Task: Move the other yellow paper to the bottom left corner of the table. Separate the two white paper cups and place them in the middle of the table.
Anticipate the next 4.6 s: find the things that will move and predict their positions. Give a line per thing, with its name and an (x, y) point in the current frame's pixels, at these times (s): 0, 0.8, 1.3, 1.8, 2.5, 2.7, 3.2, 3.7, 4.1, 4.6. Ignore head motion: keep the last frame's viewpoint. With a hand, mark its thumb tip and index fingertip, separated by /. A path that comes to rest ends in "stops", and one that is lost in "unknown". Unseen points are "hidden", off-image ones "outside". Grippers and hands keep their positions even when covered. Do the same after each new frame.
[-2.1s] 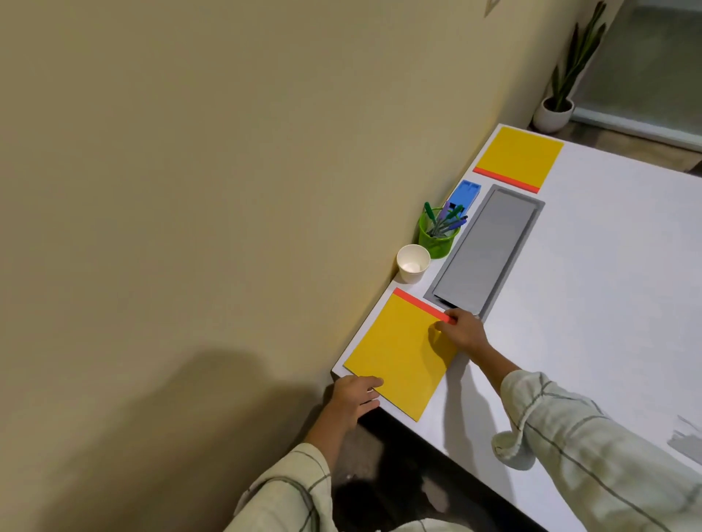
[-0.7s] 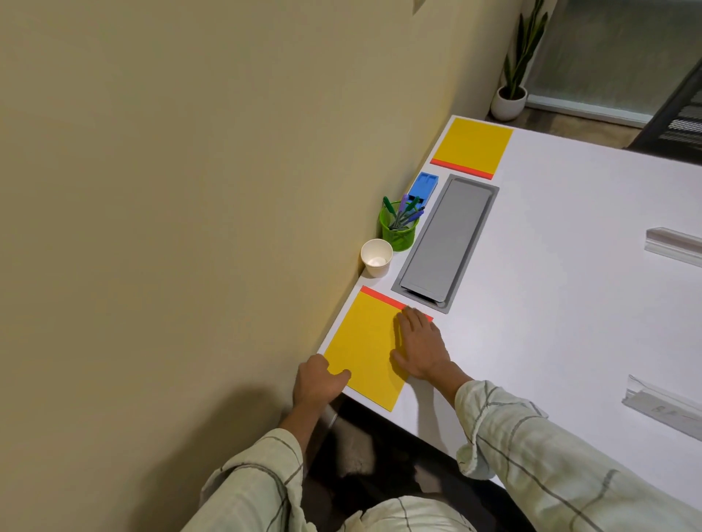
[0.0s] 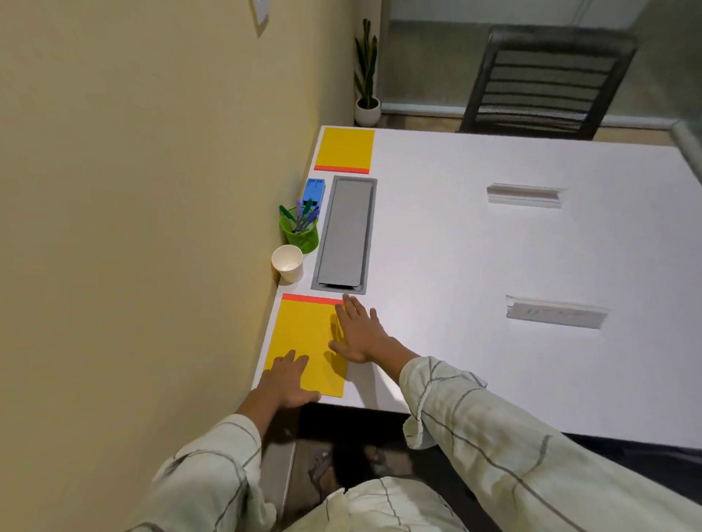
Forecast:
white paper cup: (287, 261) (287, 261) (287, 261) (298, 250) (437, 248) (510, 260) outside outside outside outside
white paper cup: (288, 271) (288, 271) (288, 271) (299, 264) (431, 259) (502, 270) outside outside outside outside
left hand: (321, 393)/(306, 351) (329, 327)/(316, 304) (298, 302)/(283, 279) (301, 272)/(284, 250) (449, 277)/(435, 240) (519, 295)/(509, 254) outside outside outside outside
right hand: (332, 344)/(341, 303) (353, 323)/(363, 287) (303, 284)/(298, 254) (305, 262)/(311, 255) (422, 265)/(445, 252) (492, 278)/(524, 250) outside outside outside outside

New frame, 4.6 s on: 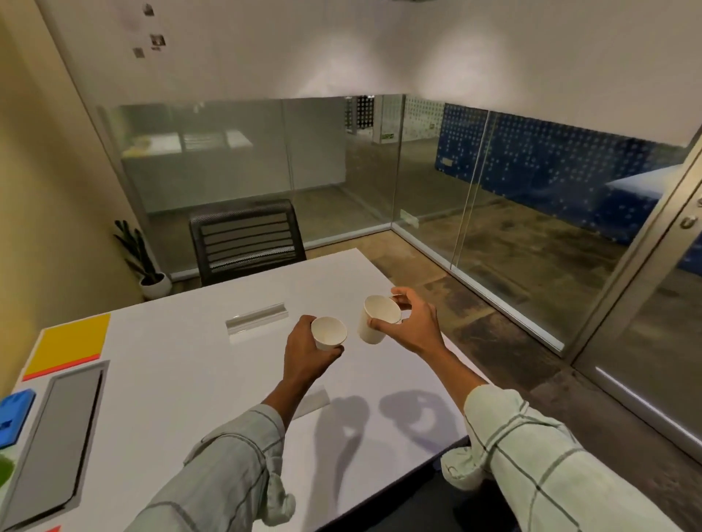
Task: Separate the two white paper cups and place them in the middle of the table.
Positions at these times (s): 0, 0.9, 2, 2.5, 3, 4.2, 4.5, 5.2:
white paper cup: (378, 318) (362, 396) stops
white paper cup: (328, 335) (292, 390) (383, 337) (492, 368) (611, 376) (618, 273) (542, 235) (413, 194)
left hand: (342, 351)/(320, 328) (316, 388)/(287, 383) (414, 345)/(384, 333) (532, 387)/(496, 358) (661, 395)/(614, 363) (633, 274)/(612, 264) (560, 236)/(541, 228) (426, 187)/(410, 187)
right hand: (369, 323)/(390, 292) (366, 407)/(363, 372) (398, 368)/(400, 327) (494, 400)/(500, 360) (622, 406)/(626, 374) (614, 286)/(620, 274) (545, 245)/(546, 235) (418, 198)/(413, 189)

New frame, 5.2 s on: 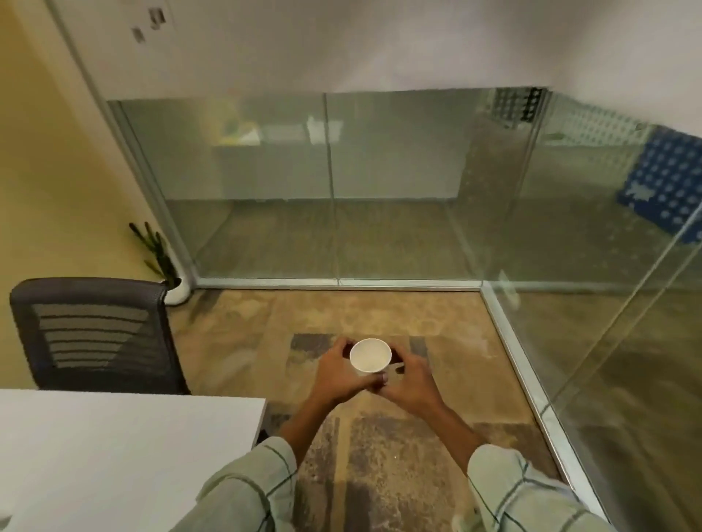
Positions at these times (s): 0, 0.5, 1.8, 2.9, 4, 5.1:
white paper cup: (370, 359) (308, 254) (191, 190) outside outside outside
left hand: (383, 372)/(359, 346) (314, 259)/(300, 254) (202, 188)/(183, 189) outside outside outside
right hand: (363, 383)/(374, 348) (308, 276)/(312, 256) (194, 198)/(182, 182) outside outside outside

